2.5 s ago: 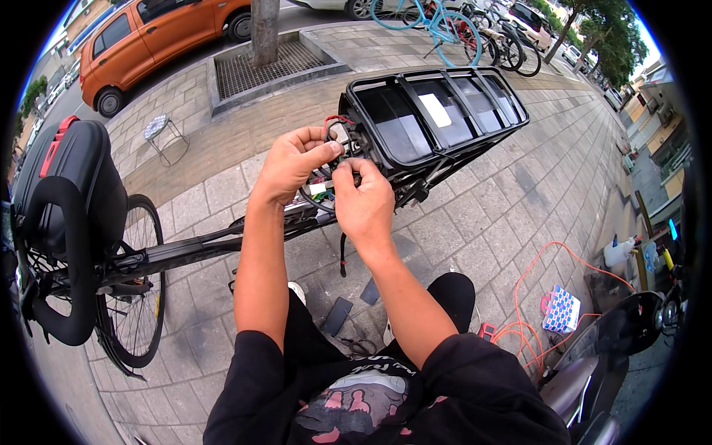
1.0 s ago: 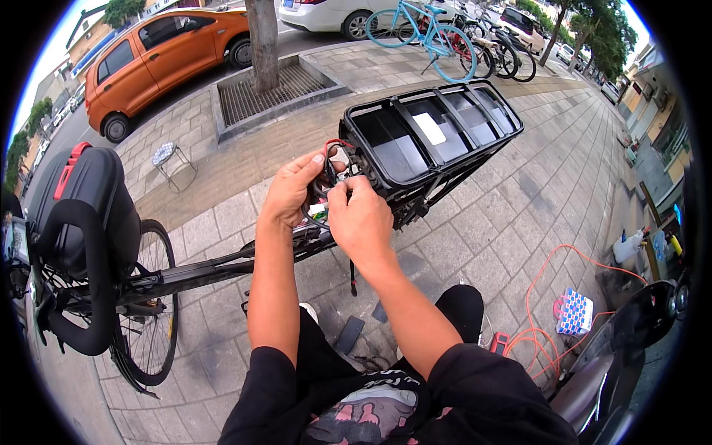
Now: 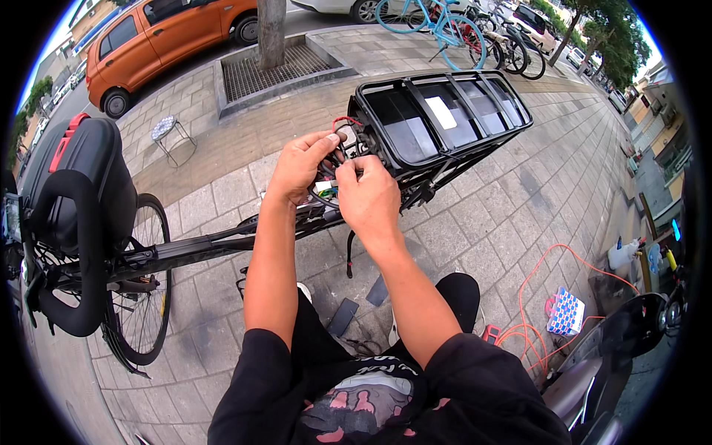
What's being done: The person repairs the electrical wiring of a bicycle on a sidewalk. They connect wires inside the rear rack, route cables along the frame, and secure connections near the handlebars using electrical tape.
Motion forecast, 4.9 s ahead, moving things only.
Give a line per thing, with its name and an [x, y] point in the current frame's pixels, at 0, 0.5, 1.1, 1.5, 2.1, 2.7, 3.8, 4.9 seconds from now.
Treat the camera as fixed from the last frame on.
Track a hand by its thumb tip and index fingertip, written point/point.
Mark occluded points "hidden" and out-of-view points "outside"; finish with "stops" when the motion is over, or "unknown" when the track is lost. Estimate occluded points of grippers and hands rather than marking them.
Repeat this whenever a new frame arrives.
left hand: [334, 138]/[344, 139] [339, 138]/[343, 143] [340, 138]/[346, 141] [340, 140]/[343, 146] [341, 140]/[347, 143] [337, 140]/[339, 146] [339, 154]/[343, 143] [337, 152]/[349, 145]
right hand: [348, 165]/[352, 169] [347, 164]/[351, 169] [346, 165]/[350, 170] [346, 166]/[350, 168] [348, 165]/[350, 169] [348, 163]/[349, 171] [349, 161]/[349, 169] [344, 152]/[354, 147]

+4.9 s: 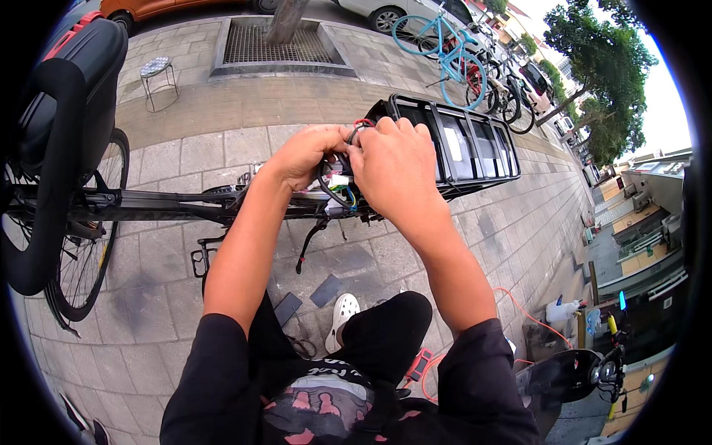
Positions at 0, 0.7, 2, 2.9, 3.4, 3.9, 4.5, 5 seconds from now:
bundle of black and colored wires with connectors: [339, 167] [346, 166] [349, 172] [356, 166] [357, 166] [354, 164] [352, 166] [348, 167]
left hand: [345, 147]/[359, 145] [352, 135]/[361, 139] [365, 129]/[371, 141] [365, 131]/[365, 144] [365, 129]/[363, 147] [359, 126]/[356, 146] [353, 124]/[355, 143] [350, 123]/[354, 142]
right hand: [359, 151]/[368, 150] [365, 144]/[376, 138] [359, 164]/[361, 158] [383, 146]/[391, 143] [396, 173]/[403, 172] [450, 200]/[455, 201] [475, 165]/[467, 156] [454, 150]/[461, 156]

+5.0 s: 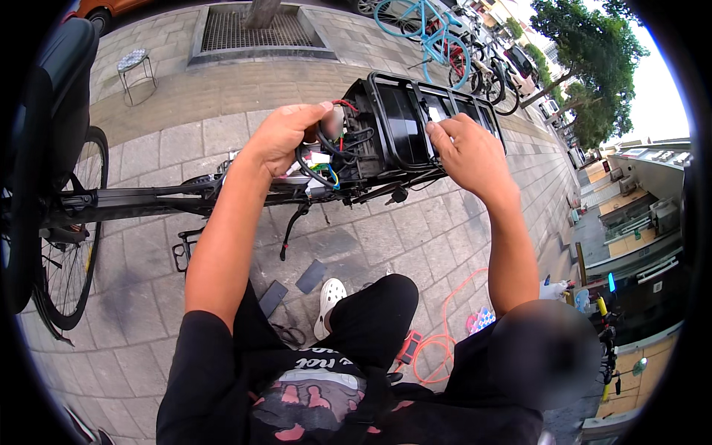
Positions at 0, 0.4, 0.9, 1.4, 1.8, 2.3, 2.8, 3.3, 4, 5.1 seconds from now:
bundle of black and colored wires with connectors: [327, 149] [329, 149] [329, 149] [315, 142] [309, 142] stops
left hand: [329, 104]/[333, 123] [328, 106]/[333, 122] [327, 105]/[329, 124] [323, 108]/[323, 122] [316, 104]/[318, 114] [319, 106]/[320, 114] [320, 107]/[320, 117] [324, 110]/[322, 120] [329, 110]/[325, 120] [331, 116]/[322, 127]
right hand: [438, 130]/[445, 136] [423, 122]/[432, 128] [364, 157]/[370, 140] [339, 142]/[340, 152] [328, 143]/[330, 144] [328, 144]/[328, 146] [327, 144]/[327, 151] stops

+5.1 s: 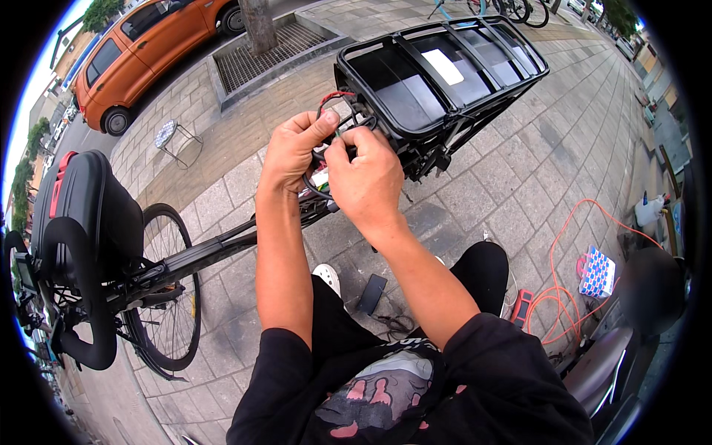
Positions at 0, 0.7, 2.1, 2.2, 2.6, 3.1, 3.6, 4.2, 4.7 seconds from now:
left hand: [331, 113]/[331, 126] [331, 116]/[337, 126] [329, 115]/[335, 122] [329, 116]/[336, 122] [334, 120]/[341, 126] [325, 111]/[334, 117] [341, 126]/[340, 118] [335, 124]/[342, 117] [336, 116]/[343, 115]
right hand: [338, 143]/[343, 150] [339, 139]/[344, 146] [344, 140]/[346, 143] [343, 141]/[346, 141] [343, 145]/[346, 151] [343, 144]/[350, 141] [354, 146]/[353, 141] [356, 147]/[354, 142] [346, 143]/[351, 145]

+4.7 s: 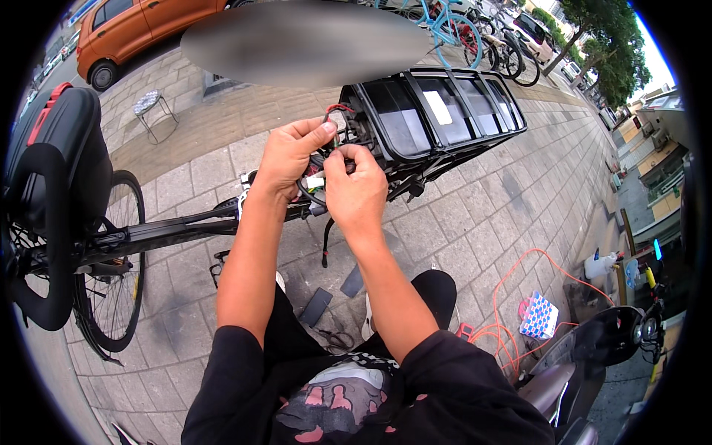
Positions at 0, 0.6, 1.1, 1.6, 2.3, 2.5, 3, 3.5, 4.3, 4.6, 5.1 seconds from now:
left hand: [331, 126]/[336, 128] [349, 125]/[351, 131] [298, 184]/[283, 159] [279, 294]/[280, 287] [265, 331]/[266, 324] [243, 341]/[248, 333] [161, 317]/[162, 317] [107, 329]/[106, 322] [60, 288]/[64, 276] [66, 288]/[72, 283] [57, 282]/[63, 278]
right hand: [334, 154]/[337, 157] [343, 144]/[348, 147] [354, 228]/[362, 201] [322, 363]/[322, 357] [242, 399]/[244, 401] [240, 393]/[241, 391] [239, 342]/[248, 335] [109, 282]/[115, 266] [61, 286]/[63, 282] [64, 285]/[67, 279] [83, 302]/[87, 292]

